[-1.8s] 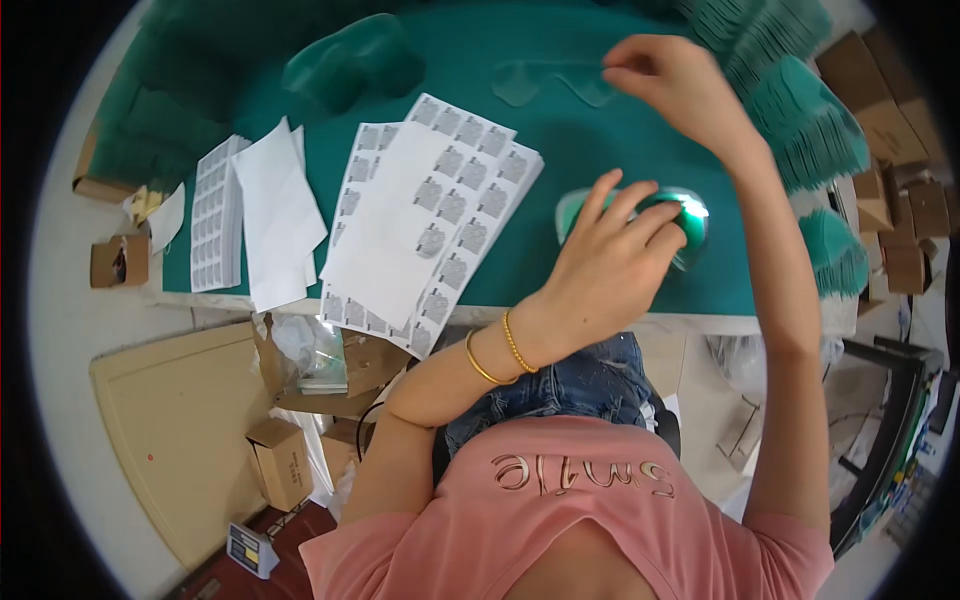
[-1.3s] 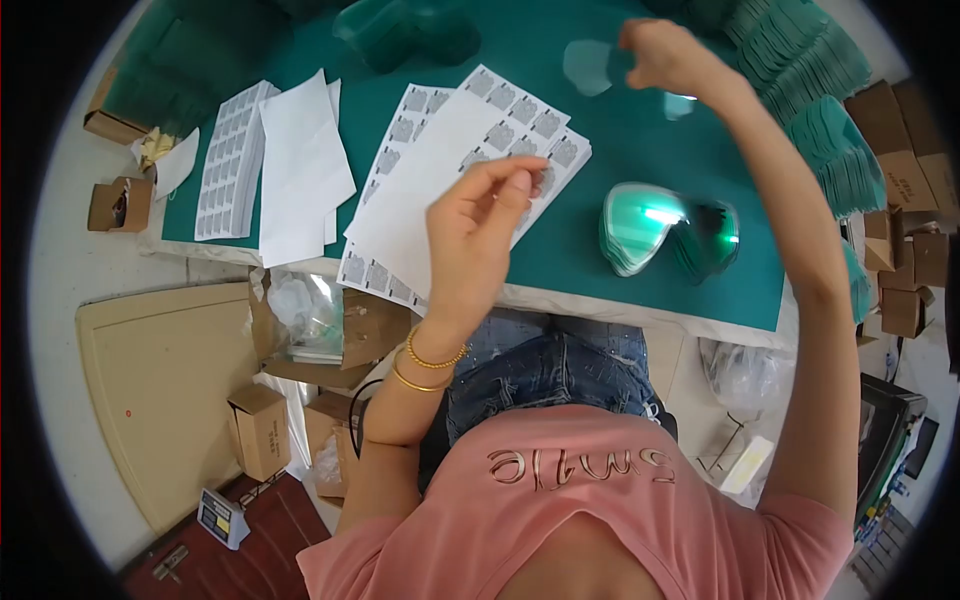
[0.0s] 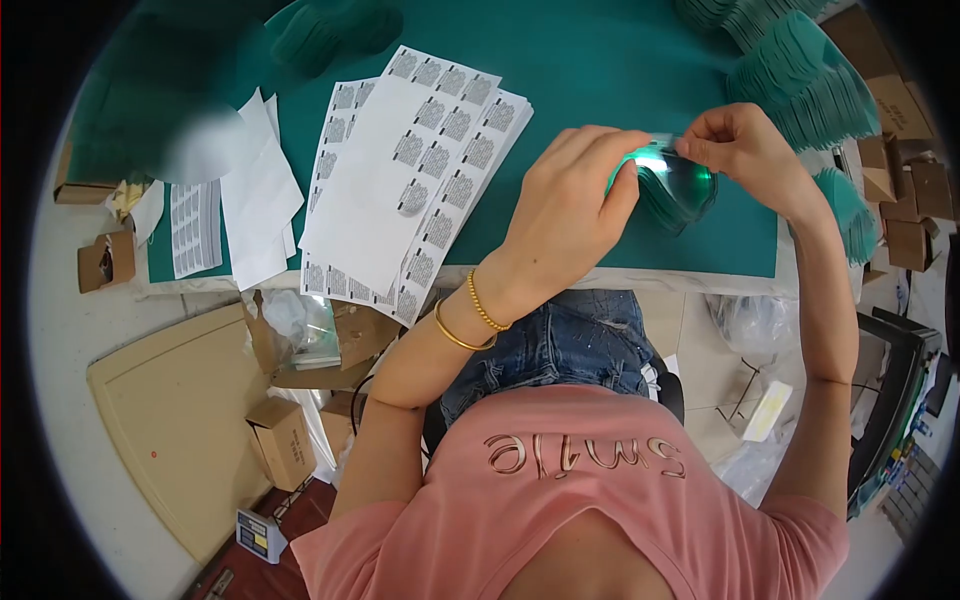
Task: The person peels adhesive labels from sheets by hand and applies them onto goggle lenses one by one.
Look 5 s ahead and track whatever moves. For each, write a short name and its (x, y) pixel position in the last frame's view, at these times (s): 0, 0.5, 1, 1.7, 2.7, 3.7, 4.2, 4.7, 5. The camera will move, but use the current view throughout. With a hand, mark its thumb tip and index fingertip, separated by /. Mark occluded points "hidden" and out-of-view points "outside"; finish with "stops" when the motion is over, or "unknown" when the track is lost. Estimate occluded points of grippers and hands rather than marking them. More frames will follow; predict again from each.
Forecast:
partly used label sheet: (398, 172) (398, 172) (398, 172) (398, 172) (398, 172) hidden (419, 174) (399, 167) (396, 182)
clear printed label: (660, 150) (671, 154) (676, 156) (678, 157) (686, 158) hidden hidden hidden hidden
left hand: (627, 163)/(638, 136) (632, 184)/(662, 170) (630, 181)/(666, 161) (635, 180)/(667, 164) (638, 178)/(675, 159) unknown
right hand: (679, 145)/(691, 158) (696, 156)/(701, 161) (698, 157)/(703, 161) (700, 159)/(708, 163) (709, 69)/(719, 76) unknown

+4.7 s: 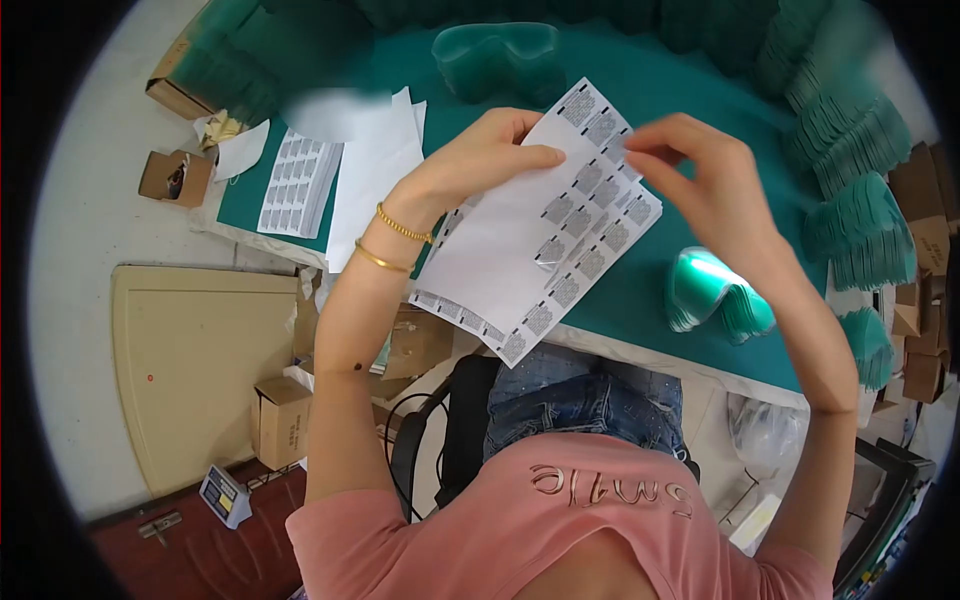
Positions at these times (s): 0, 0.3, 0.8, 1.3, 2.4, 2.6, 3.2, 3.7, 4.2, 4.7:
partly used label sheet: (528, 217) (529, 232) (540, 237) (517, 211) stops
clear goggle lens: hidden hidden hidden hidden hidden hidden hidden (494, 37) (485, 24) (735, 241)
clear printed label: hidden hidden hidden (699, 127) (735, 210) (735, 272) (766, 284) hidden hidden hidden
clear printed label: hidden hidden hidden (682, 147) (705, 247) (715, 278) hidden hidden (597, 218) (569, 200)
left hand: (569, 159)/(569, 155) (566, 173)/(566, 162) (575, 178)/(580, 172) (571, 139)/(562, 88) (710, 243)/(722, 232) (715, 274)/(723, 266) (745, 302)/(762, 290) (724, 304)/(745, 283) (581, 238)/(596, 217) (549, 207)/(569, 188)
right hand: (643, 168)/(641, 149) (582, 150)/(593, 131) (606, 143)/(603, 144) (716, 119)/(697, 120) (756, 215)/(749, 219) (755, 265)/(755, 273) (779, 278)/(779, 283) (566, 17)/(569, 8) (496, 22)/(490, 3) (758, 245)/(756, 207)

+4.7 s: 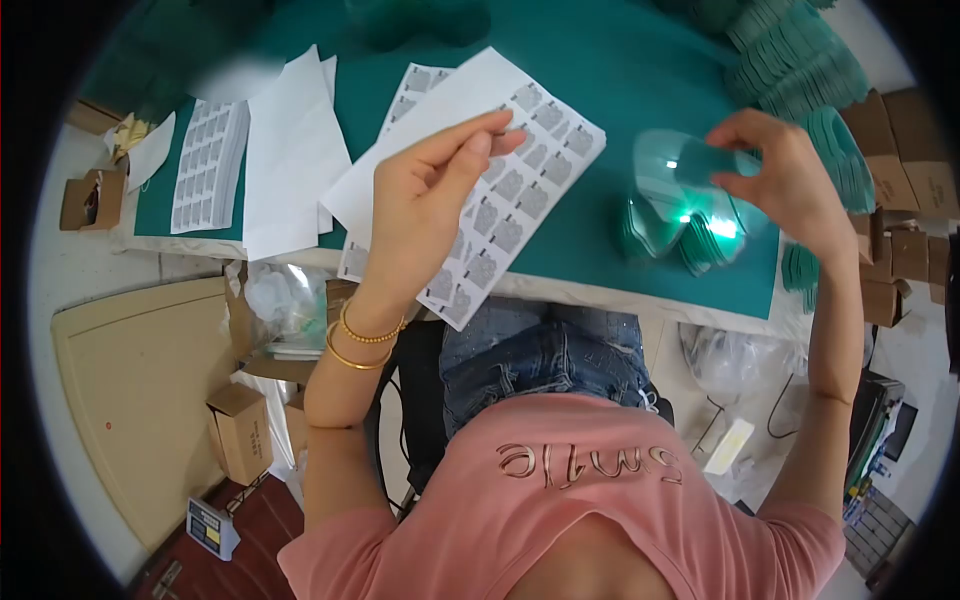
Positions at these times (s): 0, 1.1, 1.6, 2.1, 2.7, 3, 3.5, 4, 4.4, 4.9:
partly used label sheet: (438, 150) (438, 150) (438, 150) (438, 150) (438, 150) (438, 150) (444, 158) (447, 167) (447, 162) (435, 163)
clear goggle lens: (696, 168) (687, 206) (687, 206) (687, 206) (687, 206) (687, 206) (687, 206) hidden hidden hidden
clear goggle lens: hidden hidden hidden hidden outside outside outside (694, 200) (692, 204) (682, 210)
clear printed label: (510, 129) (685, 190) (691, 198) (729, 212) hidden hidden hidden hidden hidden hidden
left hand: (487, 138)/(508, 117) (663, 177)/(683, 159) (678, 172)/(679, 150) (711, 219)/(717, 203) (709, 244)/(726, 216) (608, 198)/(620, 165) (455, 122)/(429, 86) (489, 140)/(458, 95) (503, 138)/(475, 69) (558, 253)/(566, 218)
right hand: (722, 172)/(718, 133) (680, 208)/(673, 174) (709, 202)/(709, 211) (737, 216)/(737, 226) outside outside outside (726, 213)/(719, 178) (717, 209)/(710, 173) (512, 82)/(524, 76)

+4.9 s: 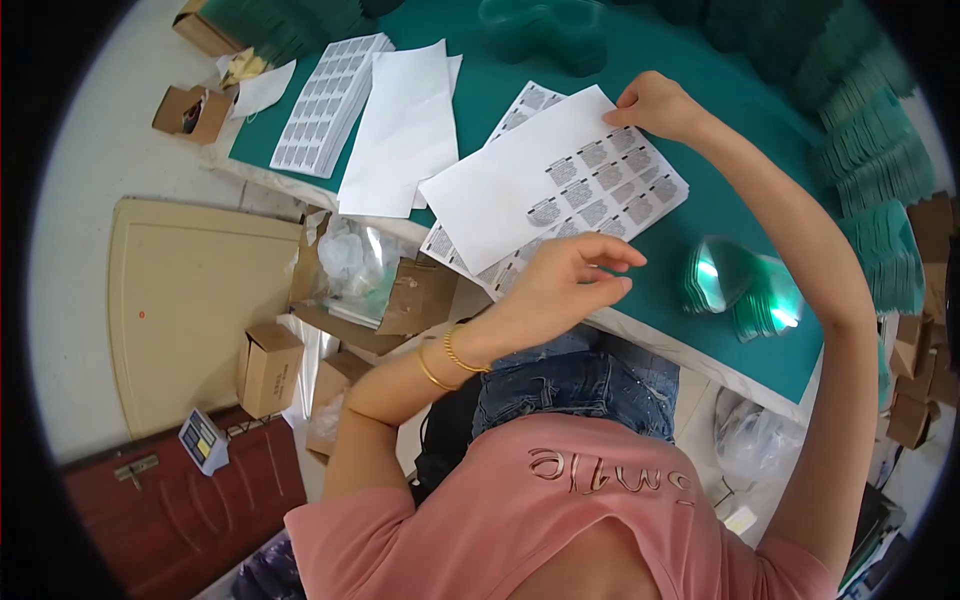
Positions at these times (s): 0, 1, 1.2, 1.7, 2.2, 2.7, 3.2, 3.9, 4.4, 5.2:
partly used label sheet: (533, 177) (515, 163) (519, 167) (494, 185) (521, 181) (514, 199) (540, 173) (516, 175) stops
clear printed label: (638, 159) (638, 159) (638, 159) (638, 159) (638, 159) (629, 166) (664, 128) (669, 126) (670, 160) (666, 121)
clear printed label: (622, 139) (622, 139) (622, 139) (622, 139) (622, 139) (622, 139) (646, 135) (641, 126) (650, 156) (640, 138)
left hand: (621, 279)/(636, 251) (594, 187)/(609, 175) (599, 187)/(611, 174) (612, 175)/(626, 167) (621, 197)/(633, 194) (633, 196)/(643, 196) (609, 202)/(626, 209) (640, 141)/(622, 103) (647, 157)/(642, 124) (637, 138)/(663, 124)
right hand: (616, 121)/(627, 118) (604, 77)/(606, 78) (614, 80)/(621, 57) (638, 179)/(639, 163) (660, 172)/(665, 166) (653, 196)/(657, 188) (693, 116)/(695, 130) (704, 136)/(701, 144) (705, 163)/(698, 171) (682, 171)/(687, 137)

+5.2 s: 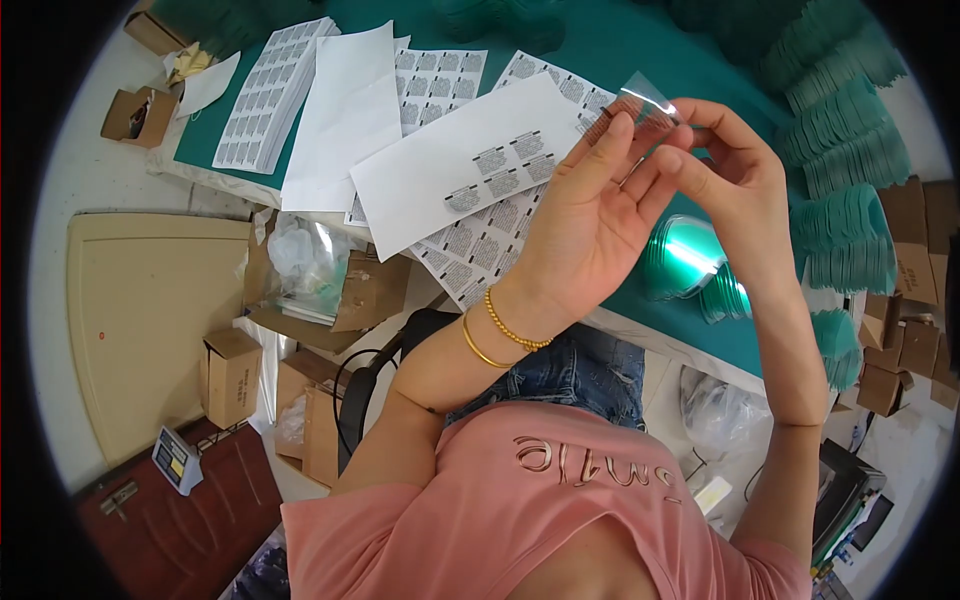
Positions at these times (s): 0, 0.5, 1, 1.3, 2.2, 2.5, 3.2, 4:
clear goggle lens: hidden hidden hidden hidden outside outside outside (730, 214)
clear printed label: (646, 102) (753, 155) (750, 255) (772, 263) hidden hidden hidden hidden
clear printed label: (612, 120) (683, 154) hidden hidden hidden hidden (560, 160) (564, 163)
left hand: (606, 119)/(634, 104) (665, 156)/(682, 141) (726, 235)/(732, 220) (731, 272)/(743, 262) (736, 287)/(735, 281) (655, 232)/(662, 217) (556, 174)/(558, 158) (548, 157)/(565, 147)
right hand: (655, 156)/(659, 118) (758, 159)/(746, 148) (750, 258)/(745, 263) (758, 260)/(758, 268) (666, 58)/(665, 49) outside outside (761, 212)/(760, 175)

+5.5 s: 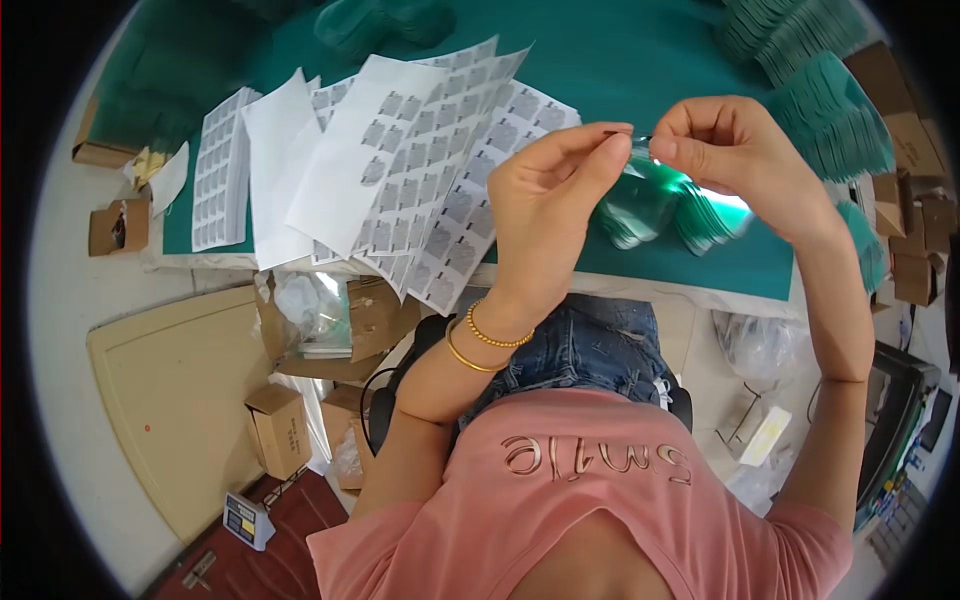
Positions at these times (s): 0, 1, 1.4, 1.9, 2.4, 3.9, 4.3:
partly used label sheet: (360, 153) (360, 153) (360, 153) (360, 153) (364, 147) (356, 118) (358, 108)
clear goggle lens: hidden outside outside outside outside (614, 182) (614, 182)
clear printed label: (641, 148) (723, 177) (727, 175) hidden hidden hidden hidden
left hand: (620, 144)/(625, 125) (686, 190)/(712, 170) (680, 202)/(715, 180) (579, 215)/(608, 180) (353, 150)/(317, 119) (263, 166)/(326, 92) (336, 141)/(381, 65)
right hand: (657, 146)/(659, 167) (740, 176)/(750, 185) (764, 145)/(779, 156) outside outside (457, 31)/(479, 68) outside

